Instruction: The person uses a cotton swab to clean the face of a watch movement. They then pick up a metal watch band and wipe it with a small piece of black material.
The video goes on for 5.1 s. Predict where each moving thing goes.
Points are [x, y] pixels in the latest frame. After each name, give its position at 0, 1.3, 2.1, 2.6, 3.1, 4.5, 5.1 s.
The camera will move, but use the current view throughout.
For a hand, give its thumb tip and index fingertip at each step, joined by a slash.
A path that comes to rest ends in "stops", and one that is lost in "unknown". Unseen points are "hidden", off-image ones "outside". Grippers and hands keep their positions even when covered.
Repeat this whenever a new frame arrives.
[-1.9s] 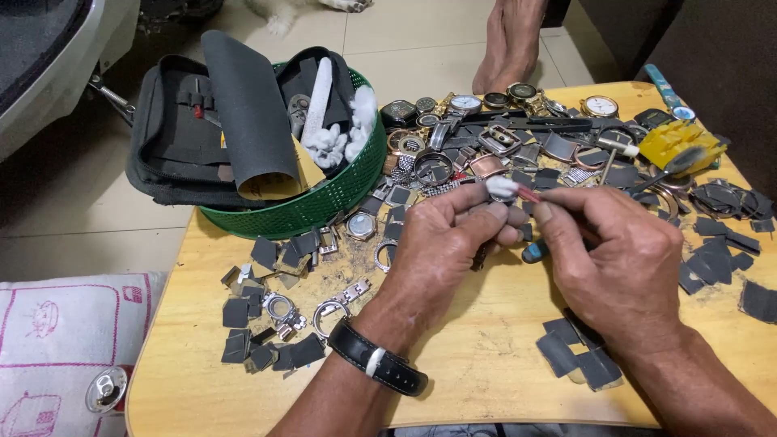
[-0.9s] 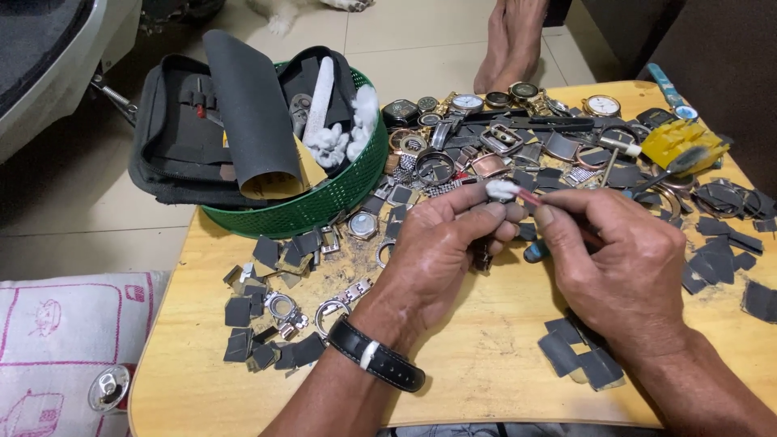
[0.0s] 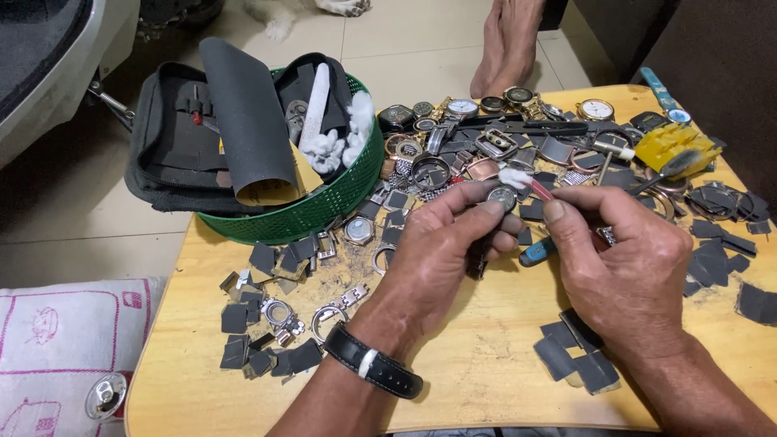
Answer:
small metal wristwatch: [501, 199] [496, 206] [492, 206] [501, 204] [496, 207] [488, 198] [486, 203]
pink tweezers: [543, 192] [526, 199] [516, 199] [515, 209] [524, 206] [528, 196] [529, 197]
white cotton wad: [515, 178] [496, 188] [486, 188] [485, 198] [494, 195] [497, 182] [499, 184]
left hand: [496, 209]/[507, 190] [495, 216]/[502, 192] [493, 216]/[500, 195] [501, 226]/[481, 176] [486, 216]/[486, 178] [493, 211]/[500, 183] [487, 203]/[497, 185]
right hand: [556, 208]/[558, 197] [541, 216]/[540, 204] [530, 213]/[530, 200] [530, 223]/[529, 211] [538, 222]/[539, 207] [542, 212]/[544, 201] [543, 213]/[544, 201]

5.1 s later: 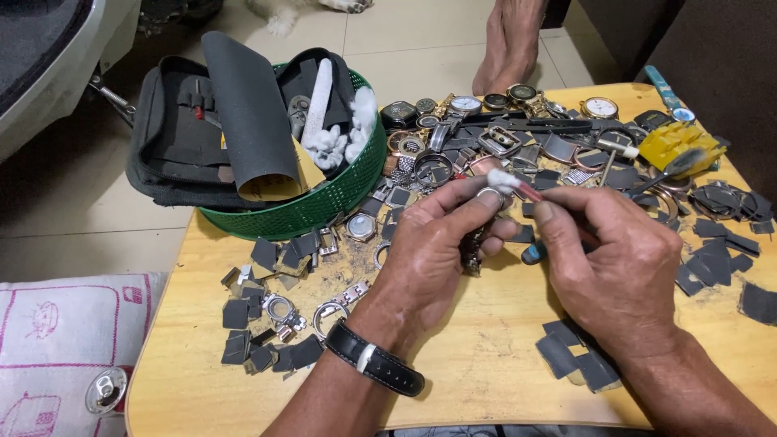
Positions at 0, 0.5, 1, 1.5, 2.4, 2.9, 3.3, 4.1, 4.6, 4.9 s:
small metal wristwatch: [489, 199] [489, 197] [496, 195] [484, 182] [501, 190] [501, 197] [495, 191] [484, 175] [486, 170] [501, 177]
left hand: [491, 199]/[500, 181] [486, 209]/[488, 170] [492, 219]/[476, 171] [474, 196]/[488, 166] [493, 208]/[494, 182] [491, 217]/[485, 167] [485, 221]/[460, 162] [483, 195]/[480, 169] [473, 189]/[475, 168] [490, 194]/[492, 163]

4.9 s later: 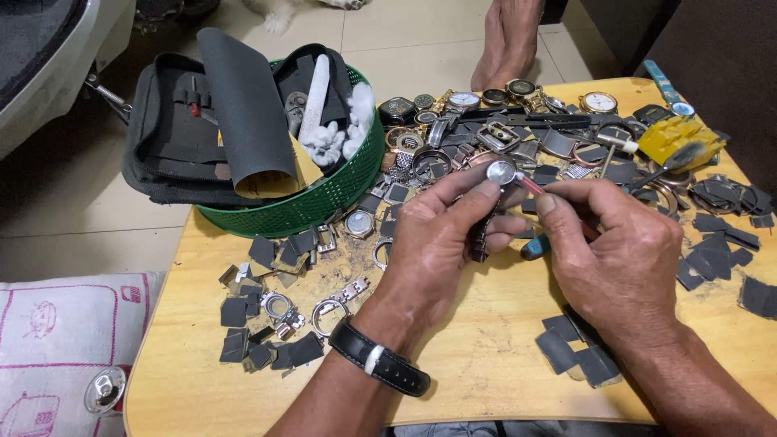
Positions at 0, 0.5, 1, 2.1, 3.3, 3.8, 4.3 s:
small metal wristwatch: [500, 174] [491, 173] [514, 191] [494, 186] stops
pink tweezers: [534, 187] [542, 185] [539, 186] [527, 194] [517, 206] [517, 203] [528, 193]
white cotton wad: [516, 176] [519, 169] [510, 170] [497, 181] stops
left hand: [490, 191]/[491, 160] [481, 192]/[481, 178] [504, 212]/[484, 161] [487, 211]/[456, 145] [489, 196]/[487, 189] [484, 195]/[485, 190] [482, 216]/[466, 152]
right hand: [550, 203]/[553, 192] [555, 201]/[557, 189] [555, 201]/[555, 191] [546, 212]/[545, 200] [533, 223]/[534, 205] [535, 222]/[533, 205] [548, 209]/[547, 201]

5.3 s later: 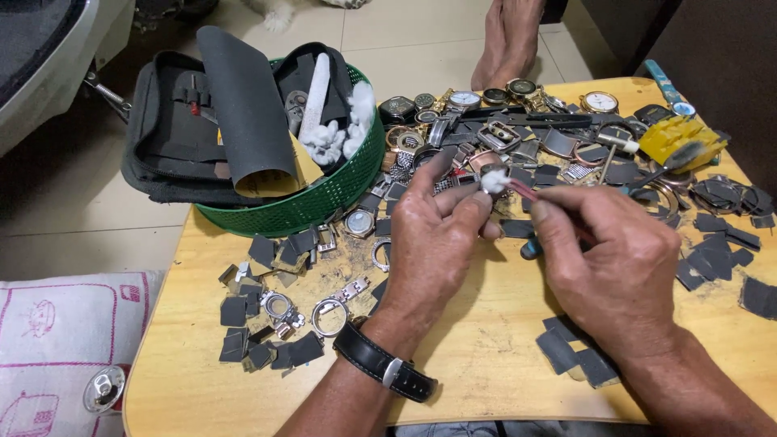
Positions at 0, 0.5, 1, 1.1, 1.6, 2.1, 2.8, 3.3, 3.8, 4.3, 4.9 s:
small metal wristwatch: [493, 183] [508, 185] [507, 183] [497, 189] [510, 185] [508, 183] [495, 180] [495, 179] [498, 185] [498, 185] [494, 191]
pink tweezers: [524, 192] [533, 180] [537, 175] [531, 183] [538, 176] [540, 176] [534, 186] [540, 183] [536, 185] [531, 185] [530, 190]
white cotton wad: [494, 181] [504, 166] [509, 160] [500, 172] [510, 163] [513, 162] [505, 173] [512, 168] [507, 171] [501, 172] [501, 179]
left hand: [481, 202]/[443, 150] [488, 219]/[456, 148] [487, 217]/[461, 145] [483, 213]/[441, 144] [486, 217]/[462, 143] [488, 213]/[457, 146] [482, 208]/[439, 143] [479, 210]/[441, 143] [483, 212]/[446, 141] [483, 211]/[445, 144] [480, 212]/[483, 182]
right hand: [544, 207]/[544, 197] [549, 194]/[548, 186] [552, 189]/[554, 178] [549, 198]/[547, 191] [556, 193]/[557, 182] [558, 191]/[561, 182] [552, 205]/[556, 192] [558, 200]/[562, 190] [555, 201]/[557, 189] [550, 203]/[549, 187] [551, 207]/[552, 195]

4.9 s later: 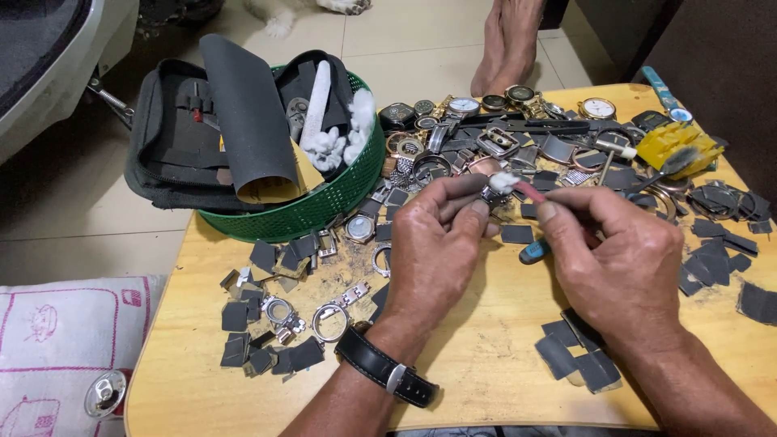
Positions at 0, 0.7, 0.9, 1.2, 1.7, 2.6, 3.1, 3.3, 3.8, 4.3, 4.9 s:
small metal wristwatch: [495, 194] [502, 189] [502, 184] [503, 183] [606, 63] [597, 108] stops
pink tweezers: [532, 193] [537, 188] [538, 190] [548, 183] [640, 147] [634, 149] hidden hidden hidden [602, 170] [602, 170]
white cotton wad: [503, 182] [509, 175] [510, 178] [521, 170] [615, 125] [608, 127] hidden hidden hidden hidden hidden
blue-handled tool: [534, 252] [534, 252] [534, 252] [534, 252] [534, 252] [534, 252] [534, 252] [534, 252] [534, 252] [549, 260] [603, 289]
left hand: [481, 215]/[484, 185] [487, 213]/[486, 183] [485, 212]/[484, 180] [487, 214]/[484, 179] [592, 82]/[592, 40] [527, 89]/[532, 59] [426, 160]/[369, 123] [444, 153]/[358, 128] [469, 196]/[471, 191] [463, 195]/[465, 182] [483, 206]/[471, 181]
right hand: [552, 210]/[553, 199] [557, 203]/[558, 194] [557, 208]/[557, 196] [565, 200]/[567, 190] [649, 174]/[656, 163] [647, 173]/[650, 167] [397, 167]/[396, 151] [479, 157]/[465, 144] [571, 184]/[580, 179] [530, 233]/[545, 241] [610, 241]/[599, 228]

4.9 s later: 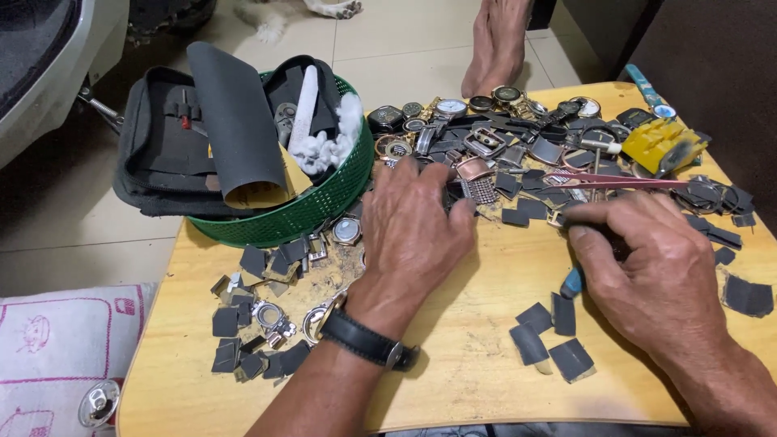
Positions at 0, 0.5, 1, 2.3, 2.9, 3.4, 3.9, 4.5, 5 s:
silver metal link watch band: [480, 189] [480, 189] [472, 195] [491, 199] [489, 194] [483, 220] [478, 209] [493, 224] [495, 227]
small black sandpaper piece: hidden hidden [510, 218] [507, 197] [498, 198] [496, 201] [493, 204] [495, 189] [496, 191]
blue-handled tool: [573, 282] hidden hidden [629, 284] stops
left hand: [461, 205]/[449, 181] [461, 202]/[450, 185] [474, 176]/[456, 167] [483, 218]/[484, 210] [474, 214]/[479, 210] [467, 218]/[479, 232] [462, 204]/[475, 195] [482, 214]/[492, 227] [481, 219]/[488, 234]
right hand: [583, 235]/[573, 223] [591, 210]/[574, 197] [511, 229]/[520, 229] [504, 207]/[503, 170] [499, 208]/[505, 174] [505, 208]/[505, 195] [503, 209]/[504, 208] [503, 202]/[502, 207] [502, 204]/[501, 202]

